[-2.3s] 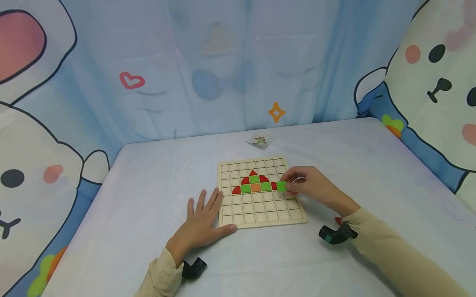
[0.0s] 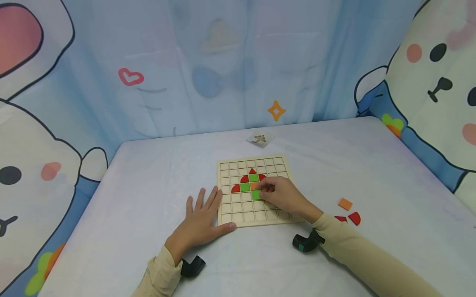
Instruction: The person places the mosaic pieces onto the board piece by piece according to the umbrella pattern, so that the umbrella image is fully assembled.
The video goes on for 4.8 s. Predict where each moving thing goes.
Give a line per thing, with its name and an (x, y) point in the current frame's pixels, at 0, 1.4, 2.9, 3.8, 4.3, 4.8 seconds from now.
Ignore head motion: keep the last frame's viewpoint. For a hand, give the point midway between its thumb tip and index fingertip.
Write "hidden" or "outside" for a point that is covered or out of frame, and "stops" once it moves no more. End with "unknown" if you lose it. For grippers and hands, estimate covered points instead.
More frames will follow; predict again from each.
right hand: (271, 191) (271, 189) (309, 181) (348, 198) (354, 200) (348, 194)

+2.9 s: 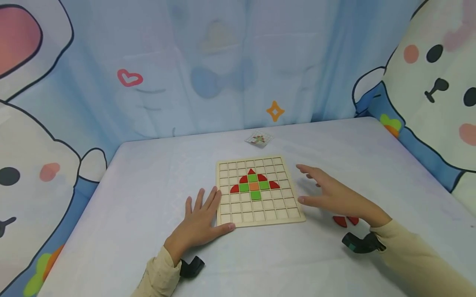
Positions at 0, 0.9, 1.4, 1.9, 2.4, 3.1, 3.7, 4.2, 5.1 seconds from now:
orange square tile: (343, 203) (343, 203) (342, 199) (338, 200) (315, 187) (282, 187) (267, 197) (261, 203) (258, 205)
right hand: (307, 181) (346, 198) (352, 200) (346, 194) (326, 182) (295, 181) (281, 191) (275, 197) (273, 200)

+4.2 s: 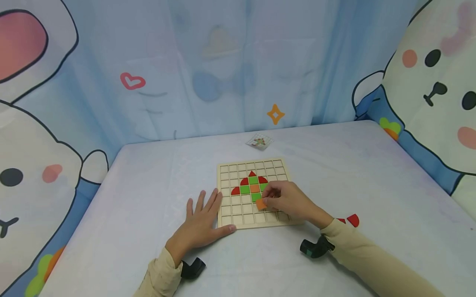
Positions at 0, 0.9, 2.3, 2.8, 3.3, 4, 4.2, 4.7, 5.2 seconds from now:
red quarter-circle tile: (353, 220) (353, 220) (353, 220) hidden hidden (355, 221) (356, 219) (351, 210) (333, 195)
right hand: (276, 198) (274, 202) (274, 200) (288, 198) (329, 200) (361, 220) (361, 218) (359, 207) (343, 190)

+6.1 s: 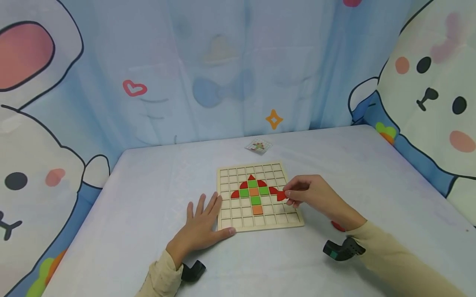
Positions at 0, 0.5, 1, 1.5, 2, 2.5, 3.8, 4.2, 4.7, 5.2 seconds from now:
red quarter-circle tile: (281, 196) (266, 203) (260, 217) (258, 220) stops
right hand: (295, 191) (281, 199) (275, 211) (274, 214) (273, 216) (273, 215) (302, 205) (334, 207) (341, 220) (343, 219)

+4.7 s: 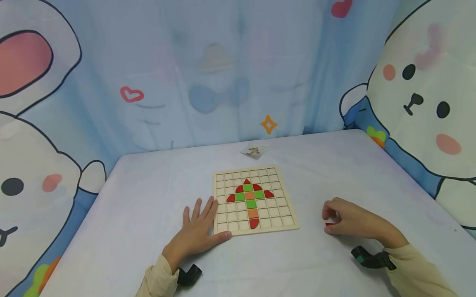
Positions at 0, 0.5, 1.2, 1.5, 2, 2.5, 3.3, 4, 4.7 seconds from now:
red quarter-circle tile: (329, 224) (330, 222) (329, 218) (326, 215) (316, 211) (310, 206) (281, 205) (256, 207) (243, 217)
right hand: (334, 222) (337, 221) (336, 219) (332, 214) (323, 207) (316, 199) (290, 199) (266, 203) (253, 212)

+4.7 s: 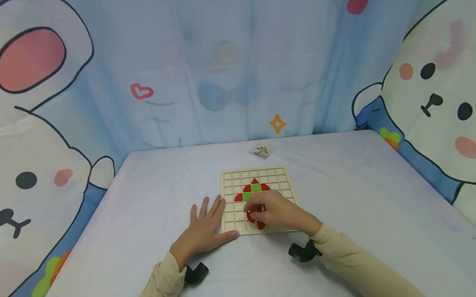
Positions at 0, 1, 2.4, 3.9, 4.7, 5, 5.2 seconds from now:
right hand: (261, 213) (262, 220) (263, 222) stops

